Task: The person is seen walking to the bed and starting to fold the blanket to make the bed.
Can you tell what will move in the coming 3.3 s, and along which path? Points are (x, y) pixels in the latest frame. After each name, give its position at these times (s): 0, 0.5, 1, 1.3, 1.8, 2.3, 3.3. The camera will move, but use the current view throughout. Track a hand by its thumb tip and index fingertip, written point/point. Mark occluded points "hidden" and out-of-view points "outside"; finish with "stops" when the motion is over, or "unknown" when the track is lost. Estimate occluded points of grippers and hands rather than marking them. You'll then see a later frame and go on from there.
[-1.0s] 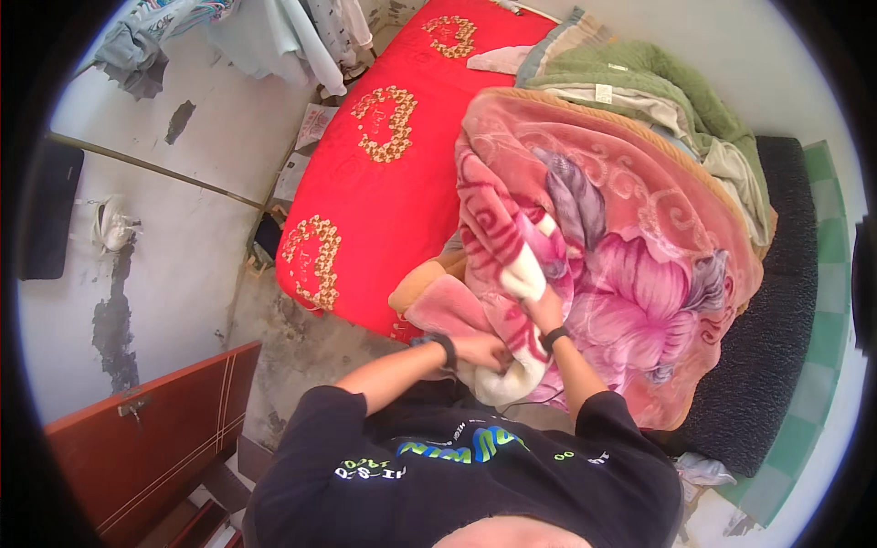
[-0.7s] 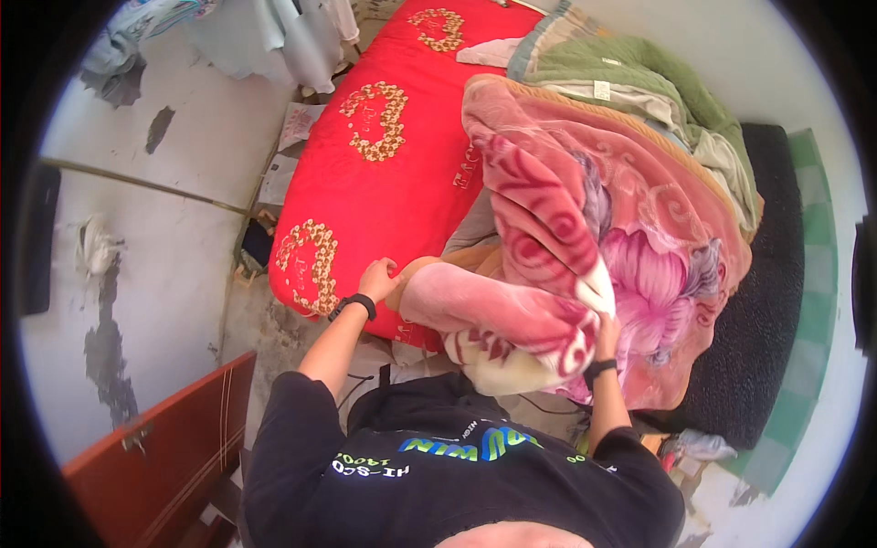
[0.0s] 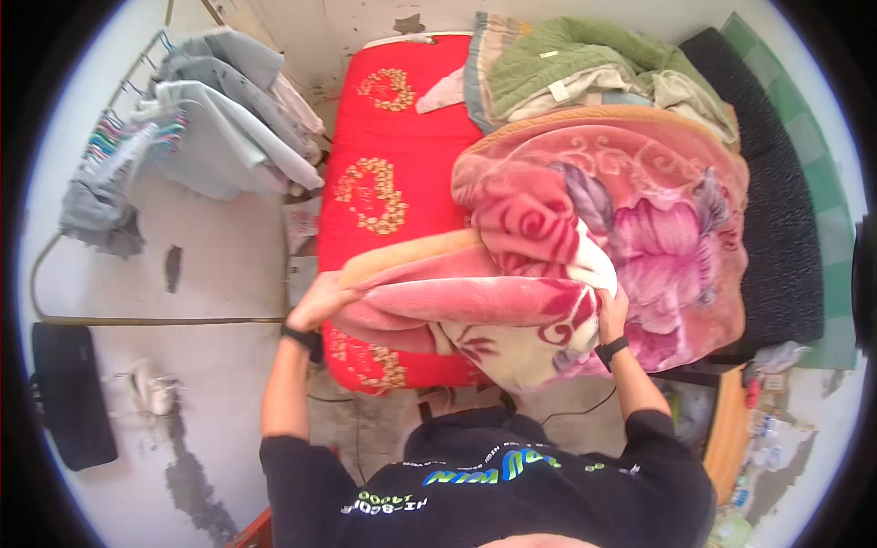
pink floral blanket: (575, 247) (539, 250) (543, 256) (537, 258) (475, 248) (470, 250) (436, 204)
left hand: (367, 295)/(371, 283) (338, 443)/(330, 440) (409, 285)/(408, 287) (409, 266)/(420, 272) (296, 302)/(288, 301) (323, 233)/(317, 241) (275, 129)/(266, 127)
right hand: (603, 288)/(602, 277) (469, 351)/(472, 334) (548, 367)/(551, 363) (517, 392)/(522, 389) (528, 379)/(527, 381) (498, 373)/(499, 372) (510, 390)/(509, 390)

